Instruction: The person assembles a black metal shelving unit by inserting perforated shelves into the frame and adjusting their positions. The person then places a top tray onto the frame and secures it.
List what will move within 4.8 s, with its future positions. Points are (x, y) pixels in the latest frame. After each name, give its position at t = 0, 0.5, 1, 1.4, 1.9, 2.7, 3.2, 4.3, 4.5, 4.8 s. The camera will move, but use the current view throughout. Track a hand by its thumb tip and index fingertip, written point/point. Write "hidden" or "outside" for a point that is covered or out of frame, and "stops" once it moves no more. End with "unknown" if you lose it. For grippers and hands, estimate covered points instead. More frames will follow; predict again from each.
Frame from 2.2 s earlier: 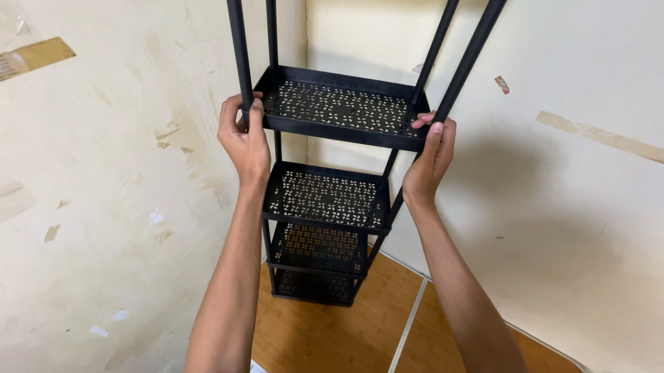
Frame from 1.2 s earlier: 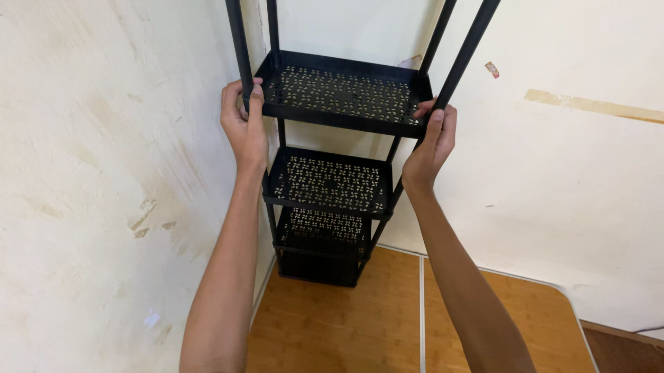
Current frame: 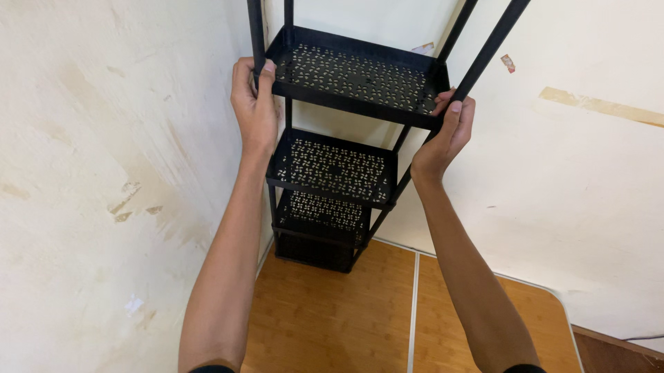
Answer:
black five-tier shelving unit: (333, 166) (362, 167) (418, 184) (416, 181) (426, 180) (419, 177) (398, 154) (406, 166) (409, 177) (417, 183)
left hand: (266, 63)/(271, 71) (273, 55)/(252, 32) outside outside outside outside outside outside outside outside
right hand: (459, 102)/(439, 101) (485, 84)/(466, 72) outside outside outside outside outside outside outside outside

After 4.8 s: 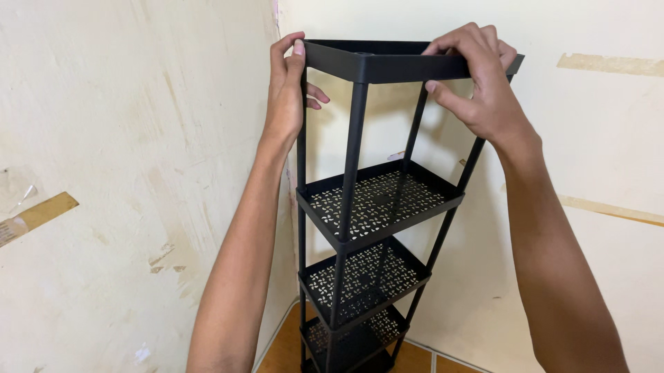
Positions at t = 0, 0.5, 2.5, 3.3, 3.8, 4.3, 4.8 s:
black five-tier shelving unit: (363, 269) (358, 268) (376, 280) (379, 284) (371, 287) (359, 295) (368, 294)
left hand: (297, 47)/(300, 38) (297, 30)/(300, 75) (303, 46)/(306, 101) (284, 52)/(291, 102) (249, 31)/(251, 92) (227, 39)/(245, 95) (268, 42)/(254, 20)
right hand: (423, 85)/(427, 64) (351, 97)/(374, 82) (503, 40)/(511, 33) (514, 52)/(510, 99) (522, 60)/(474, 104) (487, 45)/(453, 59) (501, 51)/(471, 60)

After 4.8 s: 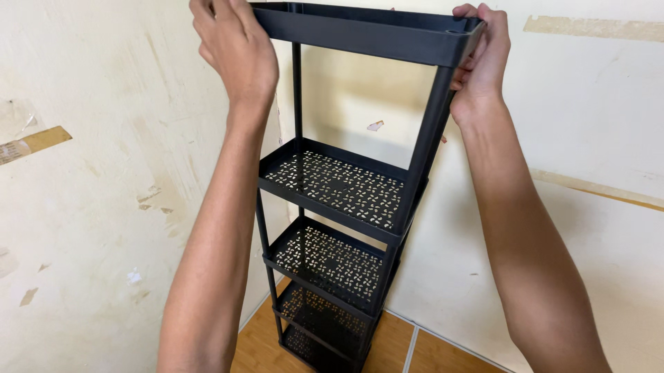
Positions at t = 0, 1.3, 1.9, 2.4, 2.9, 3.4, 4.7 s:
black five-tier shelving unit: (330, 257) (332, 251) (335, 251) (320, 241) (320, 226) (314, 224) (326, 231)
left hand: outside (333, 24)/(289, 25) (349, 43)/(320, 15) (314, 120)/(271, 84) (279, 139)/(259, 124) (278, 141)/(284, 136) (274, 147)/(258, 131)
right hand: (485, 10)/(455, 22) (453, 7)/(440, 62) (418, 75)/(439, 69) (338, 190)/(339, 162) (379, 169)/(376, 150) (404, 174)/(397, 169) (390, 185)/(406, 163)

